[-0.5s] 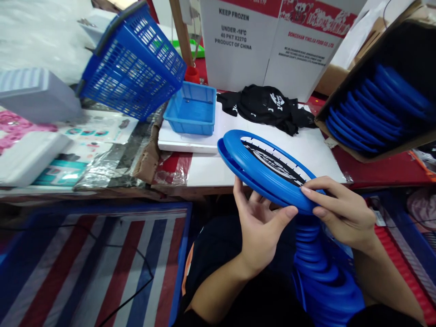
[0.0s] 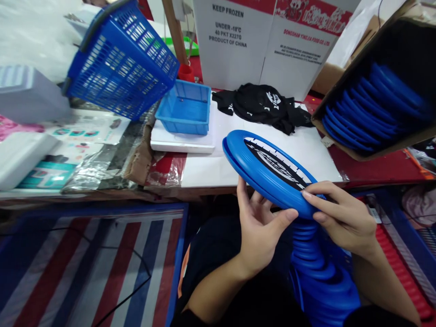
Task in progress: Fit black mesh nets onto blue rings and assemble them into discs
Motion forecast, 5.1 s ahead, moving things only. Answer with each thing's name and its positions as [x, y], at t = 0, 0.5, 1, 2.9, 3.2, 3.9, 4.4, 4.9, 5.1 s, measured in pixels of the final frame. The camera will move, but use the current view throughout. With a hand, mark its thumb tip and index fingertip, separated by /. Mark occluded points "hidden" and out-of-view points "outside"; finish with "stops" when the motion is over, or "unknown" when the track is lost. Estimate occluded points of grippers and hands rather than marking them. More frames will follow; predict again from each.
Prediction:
blue ring disc with black mesh: [272, 173] [274, 180] [270, 180] [255, 186] [256, 192] [256, 187] [251, 193] [251, 219] [247, 222]
left hand: [299, 208]/[247, 166] [272, 197]/[255, 192] [262, 201]/[249, 201] [230, 211]/[221, 201] [232, 215]/[223, 206] [231, 198]/[220, 193] [222, 199]/[211, 197] [223, 235]/[217, 210] [212, 242]/[213, 213]
right hand: [313, 211]/[301, 195] [273, 223]/[264, 212] [264, 223]/[262, 208] [293, 201]/[287, 197] [295, 197]/[288, 194] [296, 193]/[287, 190] [284, 206]/[286, 199] [280, 232]/[281, 204] [278, 239]/[279, 212]

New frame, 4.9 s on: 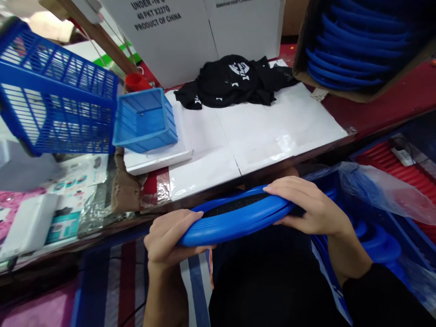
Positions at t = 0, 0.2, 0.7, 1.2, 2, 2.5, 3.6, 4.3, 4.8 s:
blue ring disc with black mesh: [237, 216] [230, 223] [240, 214] [245, 214] [258, 207] [260, 213] [271, 214] [272, 218] [273, 211]
left hand: [215, 239]/[202, 217] [199, 253]/[195, 222] [231, 232]/[237, 211] [236, 228]/[238, 211] [254, 226]/[254, 201] [260, 230]/[262, 208] [252, 237]/[258, 213] [236, 231]/[241, 207] [265, 236]/[276, 216]
right hand: [272, 221]/[261, 193] [268, 232]/[256, 205] [255, 233]/[247, 213] [256, 220]/[253, 210] [273, 211]/[272, 203] [272, 228]/[262, 205] [304, 219]/[289, 207] [304, 231]/[293, 217] [297, 228]/[285, 210]

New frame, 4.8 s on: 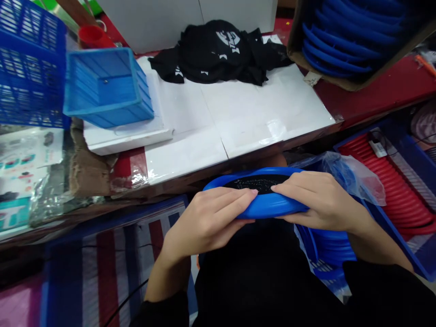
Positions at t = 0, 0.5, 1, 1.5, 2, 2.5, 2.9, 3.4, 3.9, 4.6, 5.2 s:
blue ring disc with black mesh: [259, 193] [254, 193] [259, 196] [239, 208] [248, 204] [243, 199] [242, 194] [245, 197] [239, 206] [243, 163] [246, 173]
left hand: [250, 217]/[262, 196] [225, 212]/[229, 187] [244, 213]/[253, 196] [181, 230]/[193, 201] [240, 227]/[247, 206] [234, 224]/[243, 206] [214, 209]/[212, 187] [228, 213]/[226, 196] [223, 223]/[221, 203] unknown
right hand: [282, 209]/[271, 191] [287, 198]/[276, 186] [278, 215]/[271, 195] [292, 210]/[283, 189] [268, 228]/[261, 204] [253, 223]/[247, 200] [270, 200]/[266, 184] [269, 209]/[263, 192] [253, 225]/[250, 203] [294, 152]/[286, 152] [298, 176]/[288, 162]

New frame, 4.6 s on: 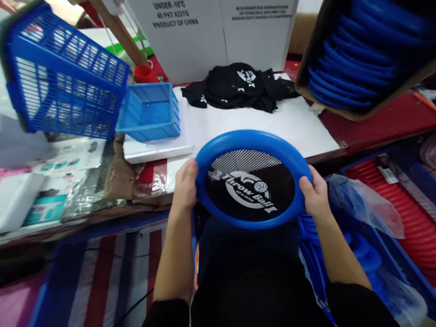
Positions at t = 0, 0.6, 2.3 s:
blue ring disc with black mesh: [252, 180] [255, 189] [243, 192]
right hand: [299, 173]/[292, 172] [303, 196]/[293, 181] [287, 177]/[281, 175]

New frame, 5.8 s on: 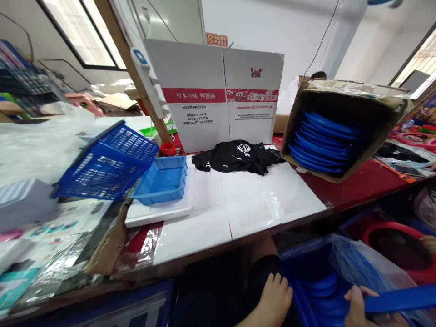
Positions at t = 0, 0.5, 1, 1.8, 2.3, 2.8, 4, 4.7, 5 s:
blue plastic ring: hidden [245, 220] [240, 218] [240, 231] [241, 229] [243, 222] stops
black printed mesh net: hidden [235, 154] [235, 154] [238, 155] [245, 157] [250, 158] hidden [241, 190] [218, 201]
left hand: [289, 305]/[290, 294] [263, 314]/[266, 295] [220, 187]/[223, 183] [219, 196]/[222, 193] [221, 195]/[220, 194] [230, 191]/[233, 182] [241, 168]/[238, 166] [238, 180]/[238, 182] [235, 177]/[228, 182]

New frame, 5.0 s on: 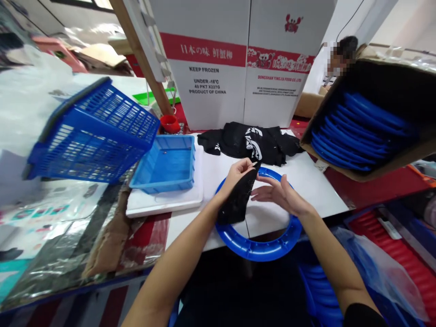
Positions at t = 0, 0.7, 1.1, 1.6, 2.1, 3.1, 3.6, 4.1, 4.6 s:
black printed mesh net: [238, 195] [271, 204] [267, 216] [254, 202] [254, 200] [254, 197] [258, 196] [250, 198] [251, 198]
left hand: [258, 169]/[249, 173] [258, 184]/[258, 173] [273, 219]/[254, 214] [270, 219]/[265, 193] [249, 179]/[246, 175] [255, 198]/[247, 184] [238, 192]/[254, 170] [249, 186]/[250, 168] [241, 183]/[246, 177]
right hand: [282, 173]/[253, 177] [283, 186]/[281, 181] [255, 187]/[248, 184] [273, 186]/[270, 186] [253, 170]/[257, 176] [261, 193]/[256, 181] [256, 176]/[258, 168] [257, 172]/[252, 168] [264, 174]/[255, 165]

